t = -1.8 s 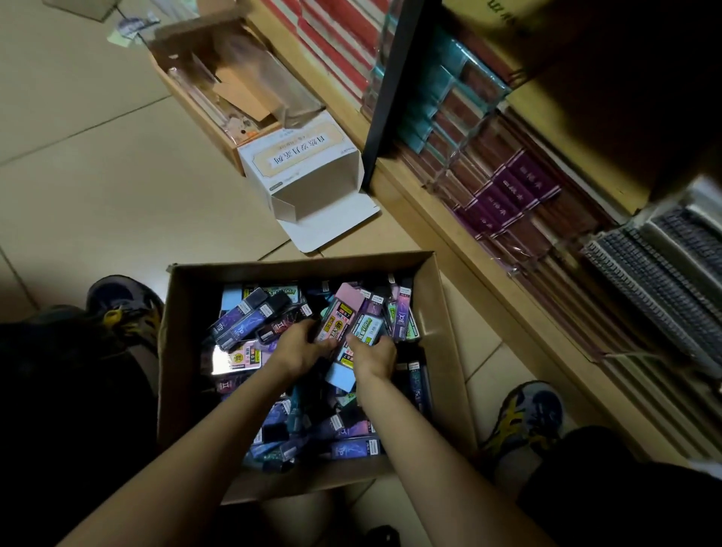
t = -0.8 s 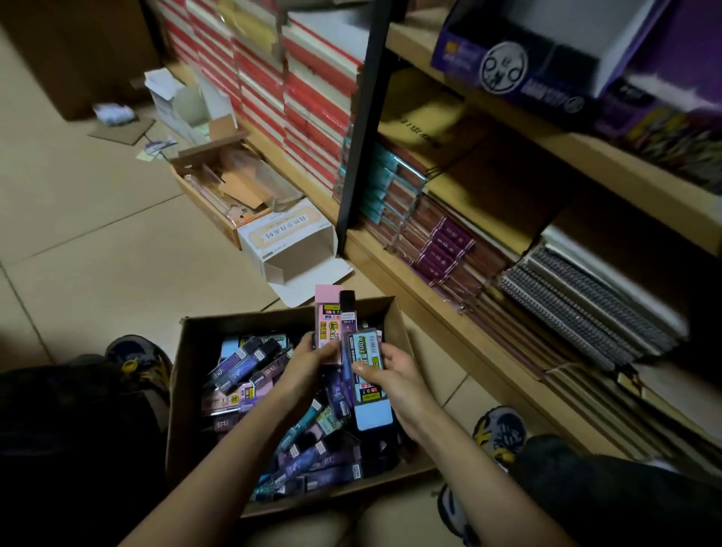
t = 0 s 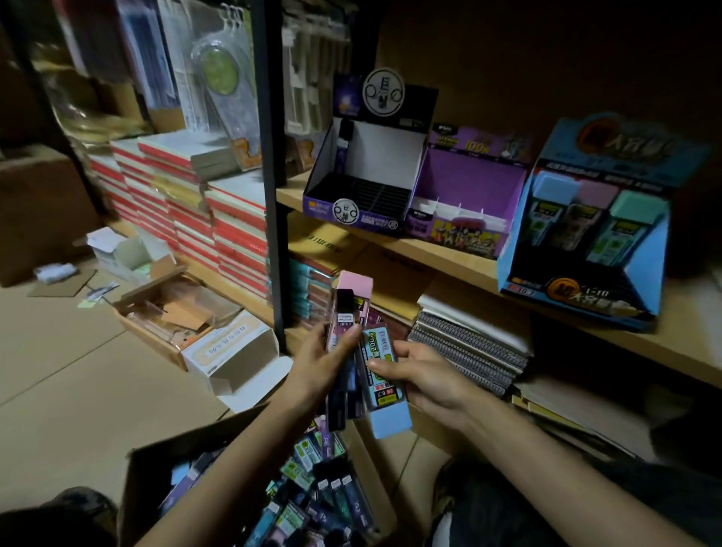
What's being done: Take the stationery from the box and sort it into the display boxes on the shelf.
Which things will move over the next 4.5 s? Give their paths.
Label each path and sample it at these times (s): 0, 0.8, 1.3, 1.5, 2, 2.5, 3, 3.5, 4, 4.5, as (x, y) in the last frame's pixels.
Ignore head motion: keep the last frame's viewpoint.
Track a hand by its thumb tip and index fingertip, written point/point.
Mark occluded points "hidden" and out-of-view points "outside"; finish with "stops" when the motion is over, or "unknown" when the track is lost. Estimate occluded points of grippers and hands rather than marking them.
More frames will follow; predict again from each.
wide lead case with blue cap: (384, 381) (585, 224) (558, 206) (548, 206) stops
wide lead case with pink cap: (352, 307) (420, 217) (418, 206) (421, 210) (425, 213) (440, 215) (479, 223) (670, 185) (585, 216) (582, 218)
slim purple lead tube with black cap: (354, 378) (408, 301) (414, 293) (415, 295) (420, 299) (427, 306) (430, 316) (443, 289) (440, 295) (446, 292)
slim blue-pink lead tube with black cap: (344, 333) (405, 244) (404, 236) (406, 240) (411, 245) (422, 251) (422, 265) (438, 247) (435, 254) (438, 249)
slim dark blue lead tube with black cap: (336, 392) (389, 310) (397, 299) (397, 302) (403, 306) (408, 313) (409, 328) (428, 303) (425, 310) (430, 309)
left hand: (359, 328)/(356, 324) (418, 240)/(419, 238) (421, 229)/(426, 236) (421, 232)/(427, 237) (426, 235)/(433, 240) (439, 242)/(446, 241) (438, 258)/(445, 260) (454, 247)/(461, 238) (450, 254)/(458, 246) (452, 250)/(462, 244)
right hand: (368, 368)/(359, 355) (578, 240)/(579, 215) (559, 215)/(561, 202) (542, 210)/(552, 193) (546, 207)/(562, 207) (481, 198)/(473, 215) (497, 202)/(489, 207) (681, 173)/(692, 164) (589, 211)/(596, 194) (603, 208)/(614, 191)

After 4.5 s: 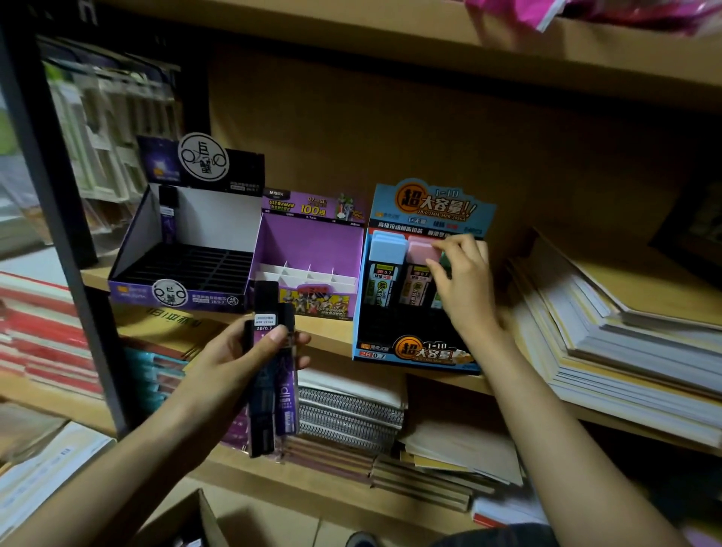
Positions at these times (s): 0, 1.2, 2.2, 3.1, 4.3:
wide lead case with pink cap: (419, 271) (405, 262) stops
slim purple lead tube with black cap: (287, 381) (179, 216) stops
slim blue-pink lead tube with black cap: (265, 336) (42, 296) (57, 267) (163, 202) (201, 224)
slim dark blue lead tube with black cap: (262, 414) (39, 372) (59, 334) (32, 348) (71, 301)
left hand: (279, 337)/(296, 323) (51, 284)/(72, 284) (54, 253)/(81, 257) (43, 250)/(76, 268) (54, 236)/(84, 241)
right hand: (432, 260)/(438, 244) (202, 188)/(201, 185) (190, 201)/(198, 195) (183, 175)/(188, 166) (151, 234)/(154, 240)

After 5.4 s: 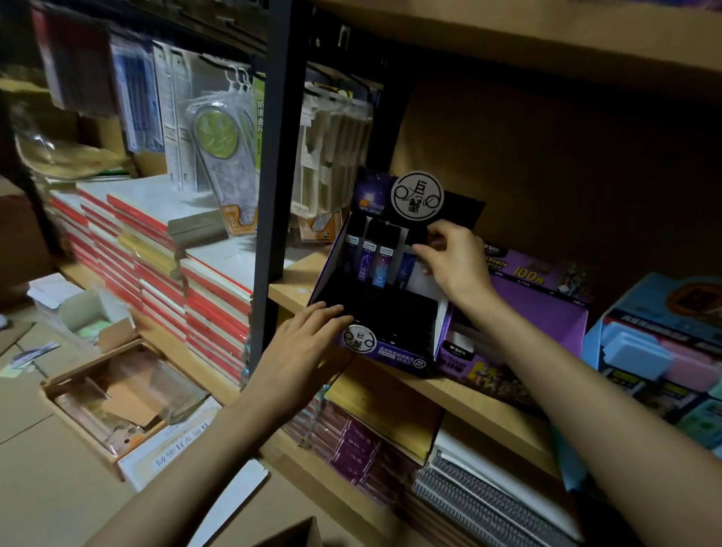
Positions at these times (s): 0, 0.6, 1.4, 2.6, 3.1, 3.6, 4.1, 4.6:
left hand: (345, 358)/(351, 315) (338, 352)/(344, 316) outside outside outside outside outside outside
right hand: (413, 242)/(418, 231) (400, 252)/(411, 255) outside outside outside outside outside outside

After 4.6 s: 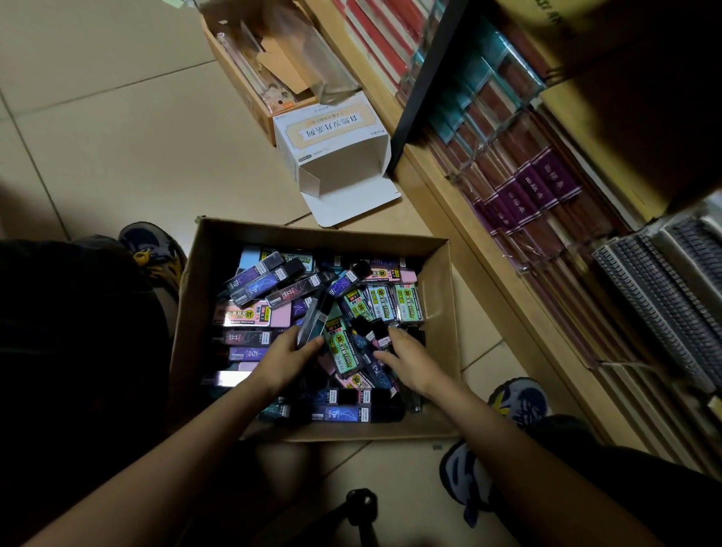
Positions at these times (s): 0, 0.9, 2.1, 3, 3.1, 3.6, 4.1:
slim teal lead tube with black cap: hidden (418, 303) hidden outside outside outside outside
slim green constellation lead tube: hidden (440, 262) hidden hidden hidden outside outside
slim purple-pink lead tube with black cap: (381, 338) (432, 235) hidden hidden hidden hidden hidden
slim turquoise lead tube with black cap: hidden (413, 259) outside hidden hidden outside outside
slim violet galaxy lead tube: (314, 321) (400, 252) hidden hidden hidden outside outside
left hand: (321, 338)/(320, 338) (444, 291)/(440, 276) outside unknown
right hand: (373, 348)/(381, 332) (422, 240)/(405, 240) unknown

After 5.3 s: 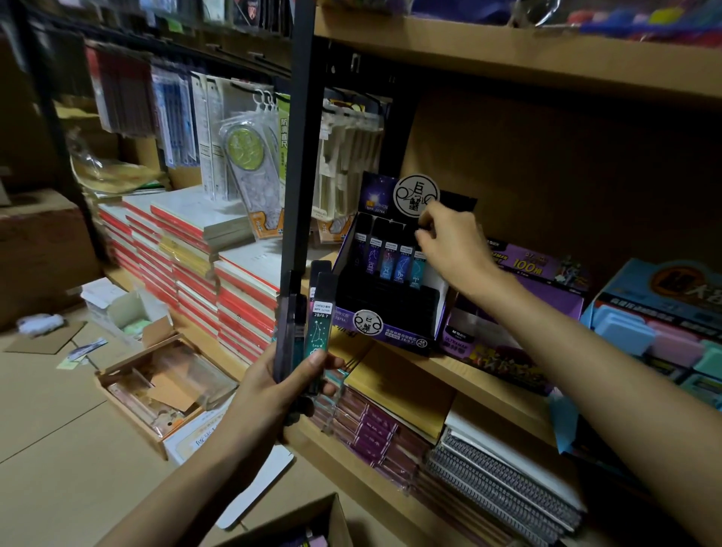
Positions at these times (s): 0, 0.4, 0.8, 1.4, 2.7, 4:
slim green constellation lead tube: (320, 323) (341, 332) (426, 252) (432, 266) (421, 273) (421, 273)
slim purple-pink lead tube with black cap: hidden (329, 317) (317, 325) (321, 319) (367, 226) (356, 249)
slim turquoise lead tube with black cap: (298, 336) (307, 345) (293, 338) (296, 338) (274, 313) (283, 331)
slim violet galaxy lead tube: (285, 323) (298, 331) (283, 325) (285, 324) (255, 303) (269, 317)
left hand: (323, 353)/(320, 345) (331, 361)/(332, 358) (315, 351)/(317, 354) (316, 346)/(319, 352) (285, 321)/(288, 320) (283, 325)/(301, 333)
right hand: (418, 228)/(419, 226) (344, 309)/(348, 311) (437, 224)/(446, 205) (426, 250)/(430, 229) (374, 213)/(374, 211) (315, 264)/(304, 297)

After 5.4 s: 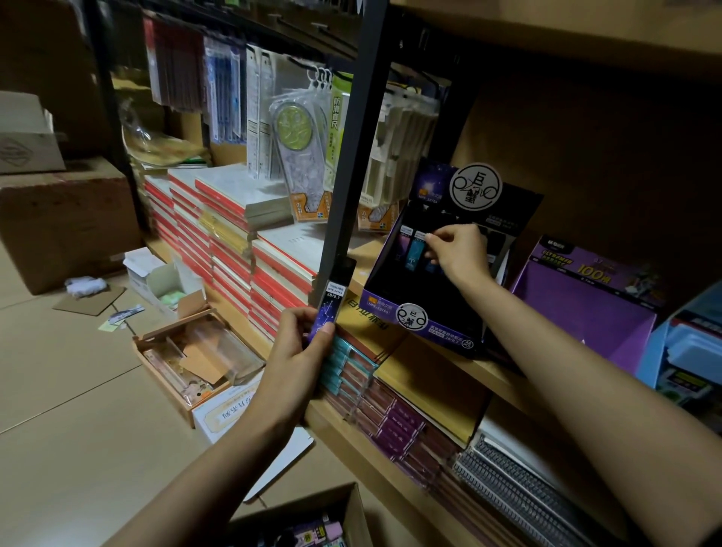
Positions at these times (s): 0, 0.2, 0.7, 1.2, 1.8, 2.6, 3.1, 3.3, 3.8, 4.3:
slim violet galaxy lead tube: (329, 305) (344, 307) (426, 278) (437, 251) (433, 254) (430, 265) hidden hidden hidden hidden
left hand: (328, 322)/(327, 320) (342, 327)/(339, 322) (393, 298)/(385, 273) (384, 297)/(375, 269) (366, 320)/(358, 288) outside outside outside outside outside
right hand: (430, 233)/(426, 239) (421, 253)/(425, 270) (440, 260)/(445, 266) (440, 240)/(442, 239) (438, 248)/(453, 264) outside outside/(314, 511) outside/(303, 528) outside outside/(309, 545)

